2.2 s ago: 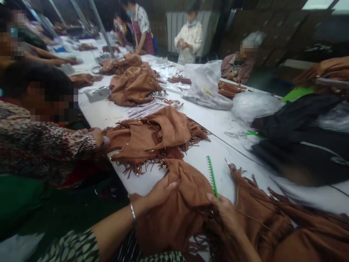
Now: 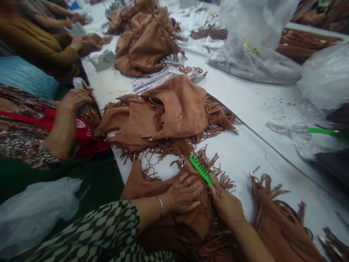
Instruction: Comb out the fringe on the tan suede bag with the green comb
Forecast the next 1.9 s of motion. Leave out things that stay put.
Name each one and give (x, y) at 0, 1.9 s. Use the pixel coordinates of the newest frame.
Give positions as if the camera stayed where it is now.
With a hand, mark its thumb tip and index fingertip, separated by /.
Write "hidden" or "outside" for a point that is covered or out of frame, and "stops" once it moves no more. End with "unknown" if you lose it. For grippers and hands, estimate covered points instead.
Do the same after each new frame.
green wide-tooth comb: (202, 171) (255, 148)
right hand: (212, 185)/(212, 173) (257, 163)/(248, 176)

